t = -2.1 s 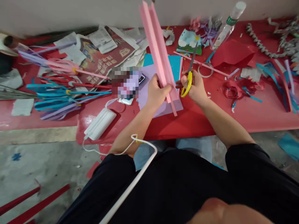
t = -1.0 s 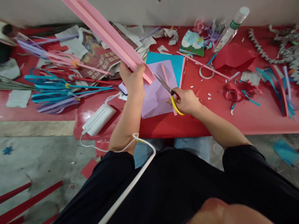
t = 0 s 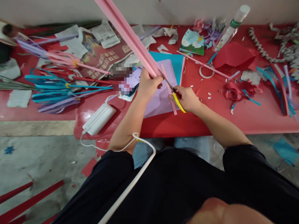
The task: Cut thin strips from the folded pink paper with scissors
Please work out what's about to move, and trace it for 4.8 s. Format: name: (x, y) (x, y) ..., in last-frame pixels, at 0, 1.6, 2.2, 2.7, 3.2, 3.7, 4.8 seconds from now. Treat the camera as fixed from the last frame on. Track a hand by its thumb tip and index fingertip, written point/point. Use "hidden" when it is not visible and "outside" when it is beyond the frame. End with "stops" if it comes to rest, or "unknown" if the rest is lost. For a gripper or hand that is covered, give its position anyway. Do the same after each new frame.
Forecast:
folded pink paper: (130, 36) (134, 37) (135, 38) (135, 38) (136, 38) (137, 39) (139, 41)
left hand: (164, 77)/(156, 72) (166, 72)/(163, 78) stops

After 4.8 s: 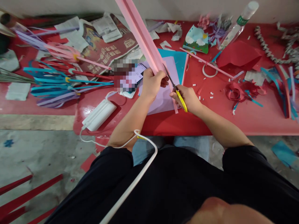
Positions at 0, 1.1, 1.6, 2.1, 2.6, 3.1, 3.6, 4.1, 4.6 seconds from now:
folded pink paper: (142, 35) (135, 34) (144, 36) (147, 37) (151, 39) (153, 39) (158, 39) (158, 41) (166, 45)
left hand: (167, 71)/(164, 76) (157, 60)/(152, 64) (163, 65)/(159, 69) (164, 69)/(162, 74) (167, 71)/(165, 77) (168, 72)/(166, 77) (169, 76)/(166, 79) (171, 76)/(167, 79) (174, 80)/(170, 82)
right hand: (167, 95)/(175, 95) (166, 100)/(174, 97) (167, 103)/(175, 95) (168, 100)/(175, 95) (170, 93)/(176, 96) (168, 94)/(176, 97) (167, 96)/(175, 96) (167, 95)/(176, 96) (172, 94)/(178, 96)

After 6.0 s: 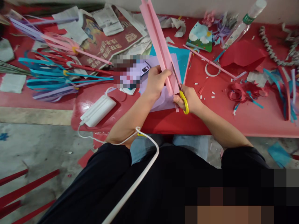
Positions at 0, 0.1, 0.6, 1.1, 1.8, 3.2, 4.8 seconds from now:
folded pink paper: (160, 47) (160, 47) (160, 44) (164, 45) (165, 44) (176, 45) (177, 44)
yellow-handled scissors: (180, 89) (180, 89) (181, 89) (181, 87) (182, 87) (185, 85) (186, 83)
left hand: (172, 70)/(168, 75) (173, 70)/(168, 75) (172, 71)/(168, 75) (173, 74)/(169, 77) (174, 76)/(169, 78) (181, 83)/(174, 82) (169, 71)/(163, 71)
right hand: (170, 98)/(177, 95) (170, 98)/(178, 95) (171, 93)/(177, 94) (169, 93)/(176, 95) (170, 92)/(177, 94) (173, 91)/(181, 92) (175, 88)/(184, 89)

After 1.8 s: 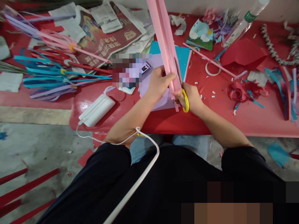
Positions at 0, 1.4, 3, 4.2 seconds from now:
folded pink paper: (165, 42) (175, 43) (177, 42) (188, 42)
yellow-handled scissors: (182, 86) (185, 84) (186, 82) (192, 78)
left hand: (174, 75)/(169, 77) (181, 82)/(174, 81) (169, 70)/(163, 70) (155, 78)/(150, 69)
right hand: (170, 91)/(176, 93) (173, 90)/(181, 91) (174, 87)/(184, 88) (182, 81)/(191, 84)

